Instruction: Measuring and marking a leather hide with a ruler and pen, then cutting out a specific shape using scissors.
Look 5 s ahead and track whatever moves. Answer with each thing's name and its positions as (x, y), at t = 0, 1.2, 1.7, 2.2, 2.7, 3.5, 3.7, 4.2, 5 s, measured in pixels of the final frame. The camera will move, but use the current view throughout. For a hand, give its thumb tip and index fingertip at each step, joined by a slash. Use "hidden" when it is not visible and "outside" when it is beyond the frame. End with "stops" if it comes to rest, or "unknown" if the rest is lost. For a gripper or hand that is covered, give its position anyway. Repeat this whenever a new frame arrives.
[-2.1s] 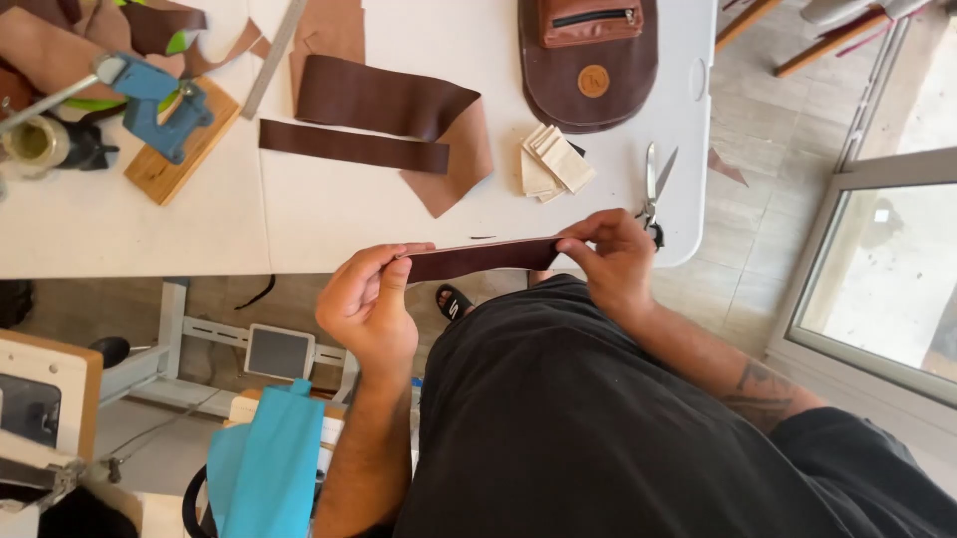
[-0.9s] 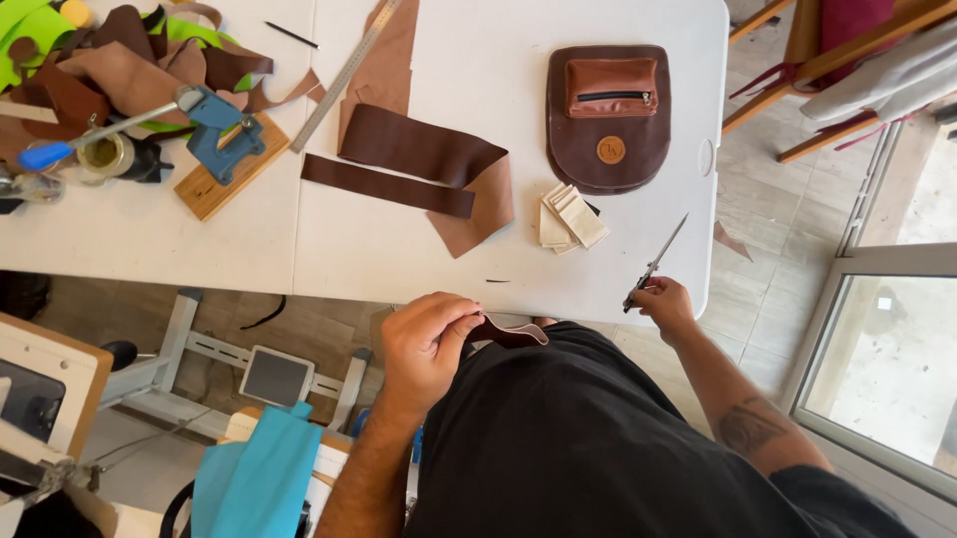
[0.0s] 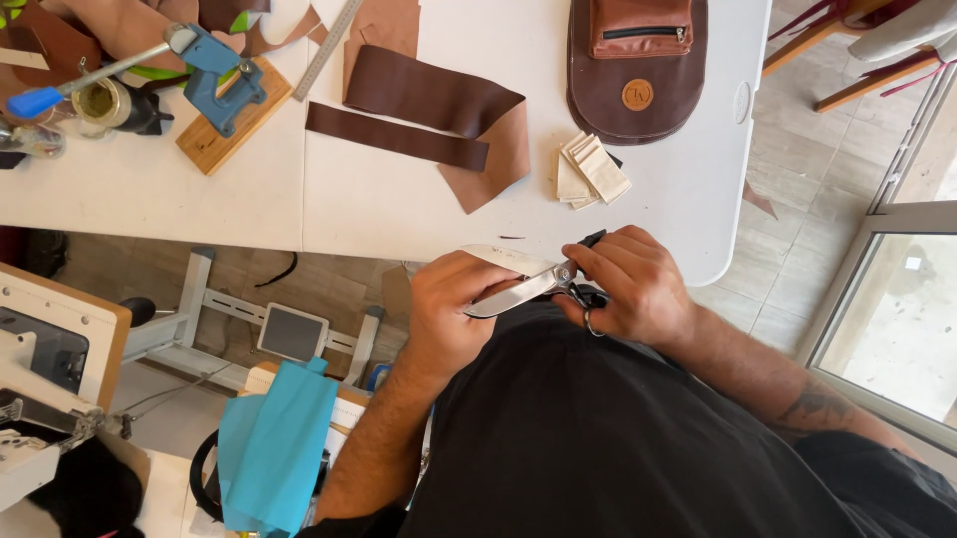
narrow dark brown leather strip: (516, 284) (542, 277) (539, 287) (527, 287) (533, 289) (543, 293) (529, 291) (526, 283) (570, 241)
metal scissors with black handles: (559, 276) (565, 292) (582, 281) (574, 276) (578, 283) (692, 192) (694, 230) (664, 223) (654, 208)
left hand: (520, 267)/(521, 277) (515, 268)/(526, 277) (536, 274)/(531, 276) (536, 270)/(535, 279) (532, 268)/(535, 282) (536, 274)/(532, 271) (523, 267)/(519, 264) (521, 266)/(517, 265) (576, 252)/(561, 229)
right hand: (556, 290)/(565, 253) (573, 297)/(579, 285) (584, 283)/(591, 263) (578, 279)/(585, 257) (583, 291)/(595, 275) (657, 226)/(683, 224) (674, 258)/(703, 244) (652, 255)/(662, 251) (579, 224)/(572, 221)

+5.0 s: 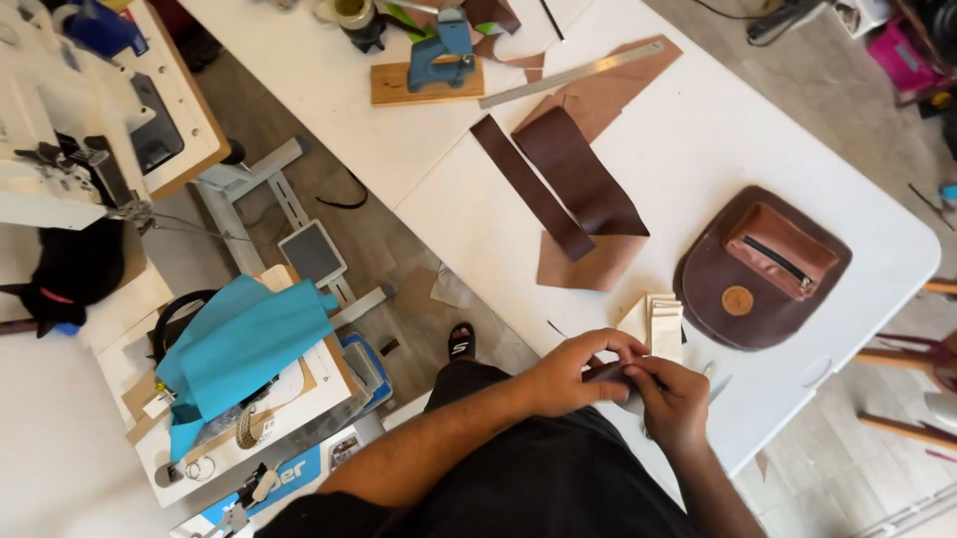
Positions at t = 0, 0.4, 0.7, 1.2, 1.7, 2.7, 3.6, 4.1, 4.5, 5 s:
narrow dark brown leather strip: (616, 377) (555, 285) (457, 158) (448, 192) (486, 220) (475, 164) stops
large brown leather hide: (478, 18) (478, 18) (478, 18) (478, 18) (478, 18) outside outside outside outside (587, 70)
left hand: (625, 394)/(628, 367) (566, 304)/(581, 284) (487, 263)/(507, 210) (446, 221)/(456, 224) (454, 263)/(472, 228) outside outside outside outside (607, 29)/(612, 53)
right hand: (632, 369)/(629, 362) (577, 301)/(583, 301) (539, 237)/(550, 243) (503, 279)/(519, 288) (552, 303)/(561, 309) (471, 299)/(467, 307) (483, 320)/(477, 330) (520, 345)/(513, 356) (537, 351)/(535, 363) (548, 278)/(542, 279)

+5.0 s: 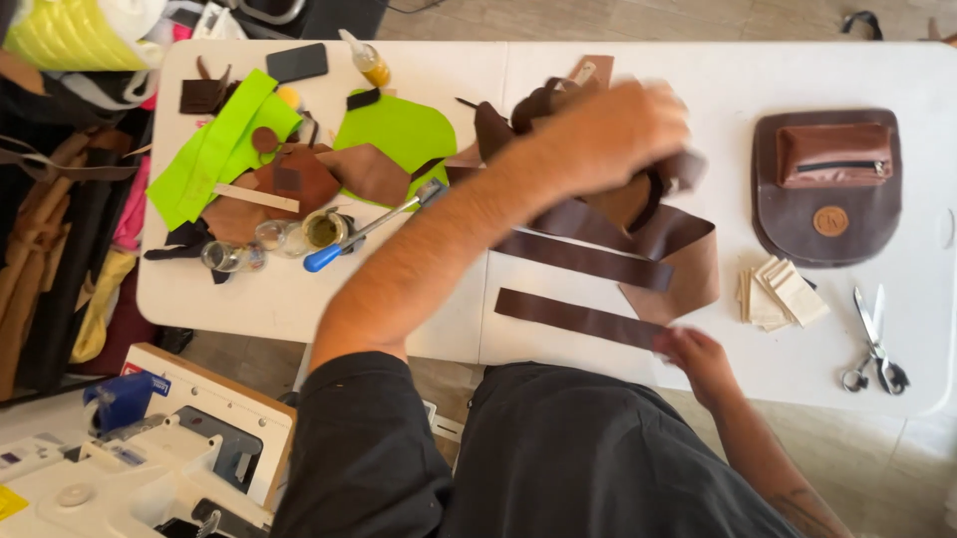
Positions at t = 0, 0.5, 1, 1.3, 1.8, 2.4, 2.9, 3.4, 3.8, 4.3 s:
large brown leather hide: (598, 157) (631, 235) (624, 239) (617, 237) (602, 244) (636, 176) (583, 233) (632, 158) (622, 176) (599, 225)
left hand: (632, 136)/(658, 155) (643, 320)/(667, 289) (588, 238)/(562, 218) (551, 240)/(531, 221) (617, 294)/(567, 274) (632, 263)/(625, 283) (575, 274)/(567, 260) (611, 249)/(609, 210) (561, 283)/(546, 271) (484, 323)/(489, 299)
right hand: (676, 330)/(667, 333) (689, 305)/(648, 310) (644, 324)/(658, 302) (645, 333)/(645, 318) (624, 308)/(629, 300) (698, 235)/(696, 224) (641, 279)/(645, 277) (673, 198)/(664, 185) (624, 234)/(633, 217) (597, 332)/(592, 320)

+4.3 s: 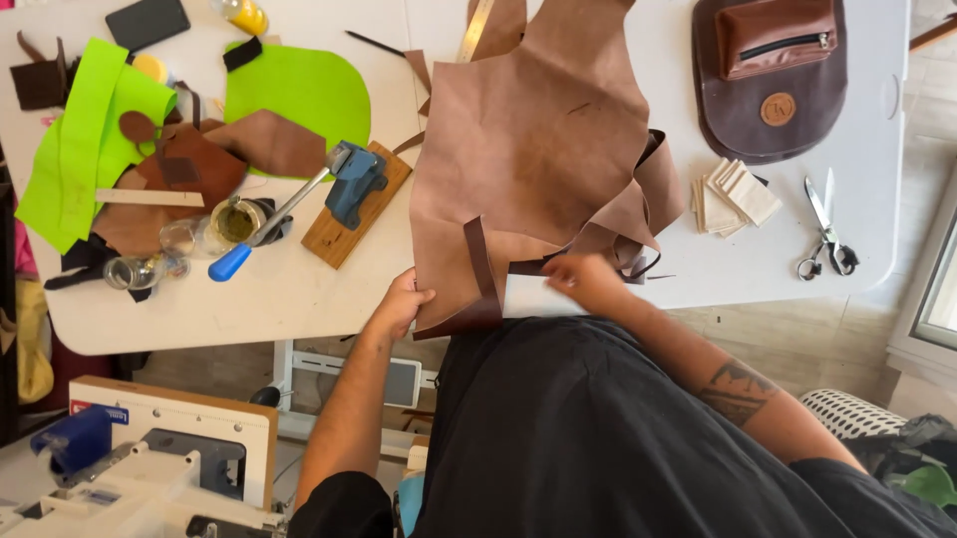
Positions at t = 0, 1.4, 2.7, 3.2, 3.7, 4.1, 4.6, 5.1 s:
large brown leather hide: (538, 164) (546, 95) (518, 138) (556, 141) (586, 131) (540, 159) (514, 168) (539, 139)
wide dark brown leather band: (658, 179) (815, 70) (776, 136) stops
left hand: (436, 293)/(437, 266) (451, 243)/(451, 210) (461, 210)/(463, 196) (488, 301)/(488, 295) (485, 304)/(483, 297) (420, 269)/(465, 259) (447, 299)/(443, 275) (475, 257)/(477, 230)
right hand: (550, 284)/(544, 272) (663, 233)/(670, 237) (608, 178)/(620, 172) (691, 149)/(688, 152) (738, 122)/(733, 117) (503, 295)/(493, 272) (533, 286)/(537, 240) (550, 268)/(573, 224)

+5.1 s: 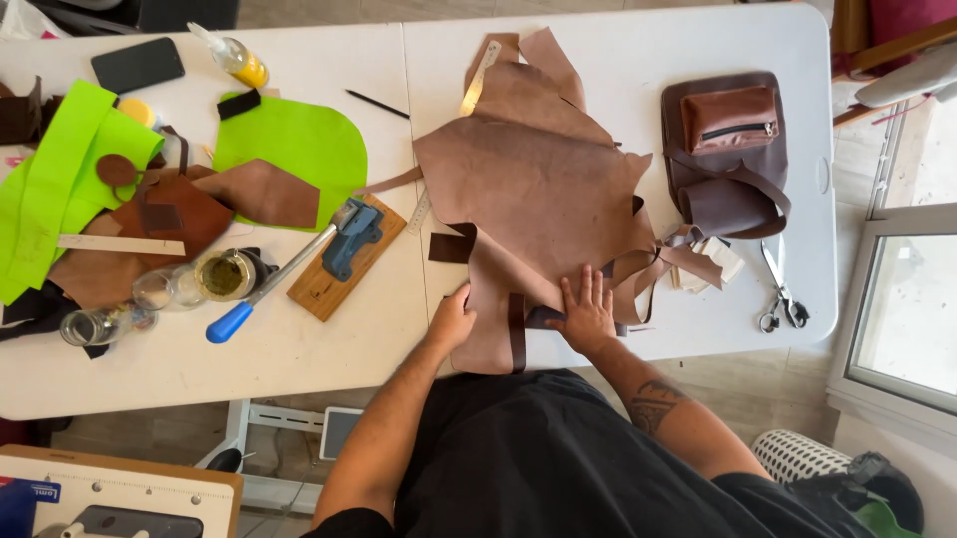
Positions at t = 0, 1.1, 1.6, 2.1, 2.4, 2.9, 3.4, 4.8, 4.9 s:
large brown leather hide: (535, 202) (548, 198) (548, 198) (548, 198) (548, 198) (548, 198) (539, 202) (569, 187) (569, 187)
steel ruler: (476, 87) (456, 145) (427, 261) (413, 306) (433, 301) (614, 311) (659, 349) (701, 326) (714, 311)
left hand: (470, 310)/(471, 284) (430, 231)/(429, 224) (400, 332)/(402, 320) (392, 417)/(395, 399) (403, 409)/(408, 392) (481, 373)/(488, 358) (528, 307)/(523, 273) (487, 346)/(499, 330) (471, 355)/(478, 346)
right hand: (543, 322)/(564, 280) (549, 312)/(571, 282) (547, 315)/(577, 284) (545, 292)/(570, 300) (543, 305)/(580, 294) (520, 337)/(507, 344) (618, 354)/(619, 358) (633, 328)/(632, 334) (647, 307)/(627, 323)

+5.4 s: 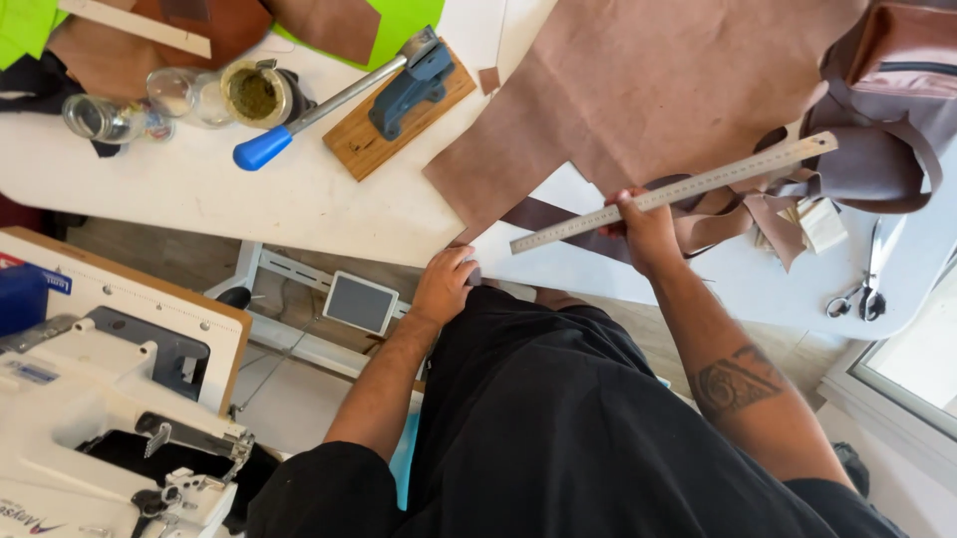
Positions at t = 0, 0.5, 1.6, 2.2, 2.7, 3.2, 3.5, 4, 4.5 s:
large brown leather hide: (658, 82) (687, 57) stops
steel ruler: (673, 191) (596, 127) (567, 131) (567, 131) (567, 131) (567, 131) (568, 130) (572, 124) (563, 126)
black pen: outside outside outside outside outside (590, 110) (584, 130) (591, 119) (588, 114)
left hand: (469, 286)/(475, 262) (484, 238)/(473, 208) (501, 220)/(501, 191) (501, 207)/(508, 169) (489, 209)/(499, 173) (490, 214)/(505, 177) (490, 215)/(506, 179) (490, 206)/(505, 177) (478, 199)/(487, 183)
right hand: (620, 190)/(611, 201) (540, 149)/(553, 151) (573, 248)/(578, 241) (518, 36)/(523, 19) outside (599, 112)/(597, 114) (600, 122)/(599, 123) (600, 120)/(601, 117) (587, 122)/(596, 124)

